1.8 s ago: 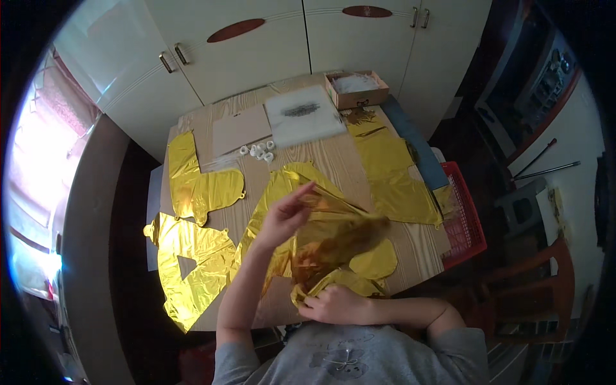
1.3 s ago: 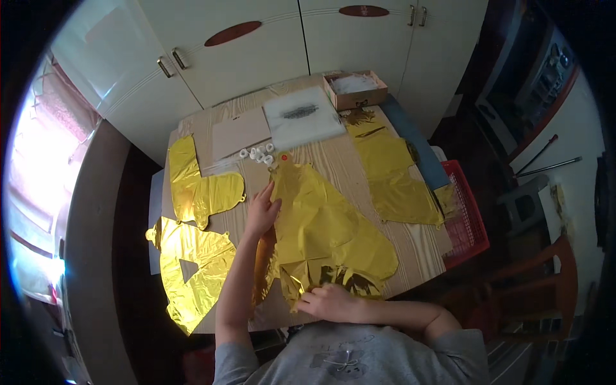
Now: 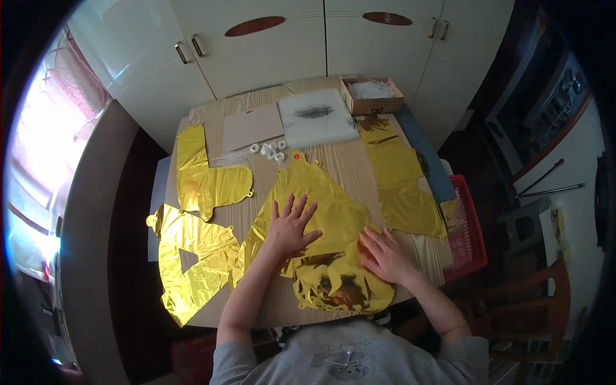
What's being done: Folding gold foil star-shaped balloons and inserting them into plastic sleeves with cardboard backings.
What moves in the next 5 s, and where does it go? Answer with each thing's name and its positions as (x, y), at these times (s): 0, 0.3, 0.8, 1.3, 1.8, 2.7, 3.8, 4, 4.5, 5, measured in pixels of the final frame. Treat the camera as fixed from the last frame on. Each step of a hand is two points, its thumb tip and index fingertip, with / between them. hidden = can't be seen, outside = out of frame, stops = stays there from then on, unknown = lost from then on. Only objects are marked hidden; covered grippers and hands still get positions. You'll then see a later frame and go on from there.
left hand: (319, 233)/(313, 203) (318, 233)/(313, 203) (319, 232)/(312, 201) (273, 204)/(269, 186) (232, 199)/(230, 191) (229, 192)/(228, 192) (229, 194)/(228, 192) (228, 193)/(226, 192) (221, 190)/(220, 190) (217, 185)/(216, 186)
right hand: (363, 263)/(364, 234) (358, 269)/(357, 242) (335, 289)/(326, 259) (298, 238)/(286, 220) (255, 195)/(255, 191) (240, 189)/(235, 175) (240, 185)/(245, 180) (248, 187)/(243, 178) (253, 186)/(248, 175) (239, 196)/(238, 183)

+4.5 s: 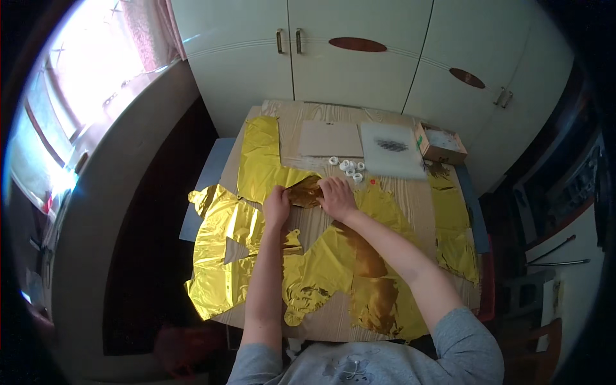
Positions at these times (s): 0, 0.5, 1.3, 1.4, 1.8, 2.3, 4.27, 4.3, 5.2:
gold foil L-shaped balloon: (267, 173) (273, 169) (226, 121) (222, 118) (215, 102) (299, 122) (391, 285) stops
left hand: (287, 190)/(284, 190) (284, 184)/(280, 184) (206, 97)/(205, 94) (201, 87)/(200, 86) (188, 71)/(191, 64) (283, 127)/(281, 128) (367, 291)/(371, 263) (368, 291)/(373, 263) (364, 297)/(366, 267)
right hand: (322, 196)/(321, 184) (303, 201)/(303, 189) unknown

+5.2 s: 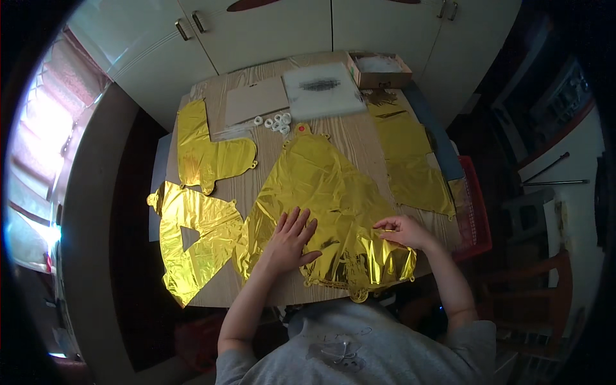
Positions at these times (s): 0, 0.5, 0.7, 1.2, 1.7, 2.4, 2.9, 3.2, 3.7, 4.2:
right hand: (379, 237)/(374, 228) (392, 239)/(391, 223) (393, 236)/(394, 218) (339, 273)/(332, 252) (339, 276)/(333, 254) (337, 280)/(331, 258) unknown

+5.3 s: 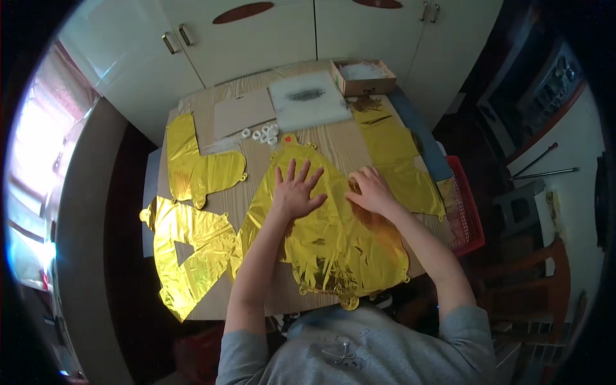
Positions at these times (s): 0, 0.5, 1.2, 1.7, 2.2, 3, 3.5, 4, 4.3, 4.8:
left hand: (323, 196)/(319, 168) (321, 195)/(318, 168) (320, 194)/(320, 166) (319, 196)/(319, 167) (317, 190)/(319, 172) (323, 194)/(325, 176) (326, 207)/(324, 174) (324, 220)/(323, 172) (321, 222)/(321, 172) unknown
right hand: (347, 192)/(354, 180) (343, 192)/(349, 186) (337, 211)/(331, 195) (335, 214)/(330, 199) (335, 222)/(330, 200) (334, 223)/(330, 202) (342, 236)/(338, 223) (375, 246)/(371, 232) (410, 289)/(410, 286) (394, 290)/(389, 292)

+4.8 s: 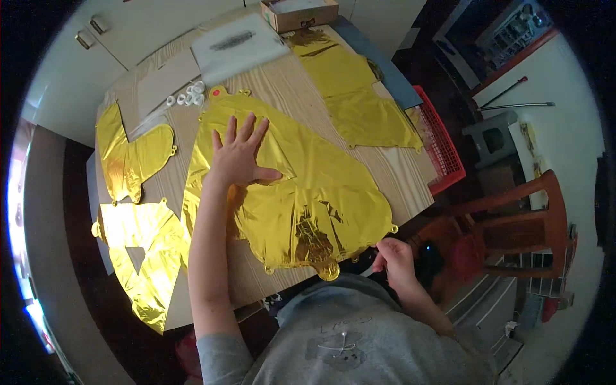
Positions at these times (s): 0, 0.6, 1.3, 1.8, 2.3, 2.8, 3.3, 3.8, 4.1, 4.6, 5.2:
gold foil L-shaped balloon: (296, 212) (284, 210) (279, 213) stops
right hand: (378, 243)/(373, 247) (321, 262)/(325, 255) (307, 273)/(306, 269) (307, 275)/(303, 270) (336, 234)/(319, 219) (330, 233)/(315, 218) (325, 243)/(309, 204) (337, 262)/(300, 203) (366, 240)/(376, 221) (362, 253)/(359, 259) (337, 271)/(341, 266)

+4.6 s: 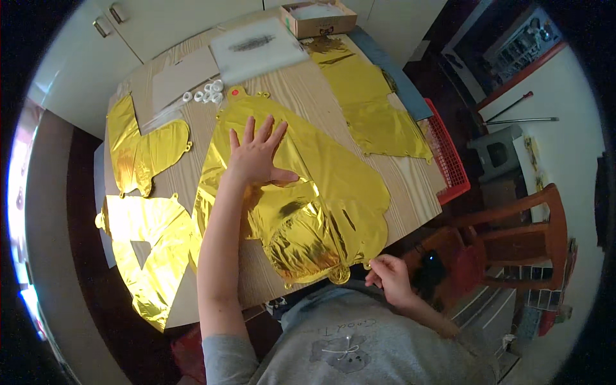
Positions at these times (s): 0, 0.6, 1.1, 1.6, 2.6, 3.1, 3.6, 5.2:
right hand: (371, 259)/(368, 266) (347, 276)/(351, 271) (351, 241)/(347, 225) (333, 240)/(325, 218) (335, 248)/(319, 197) unknown

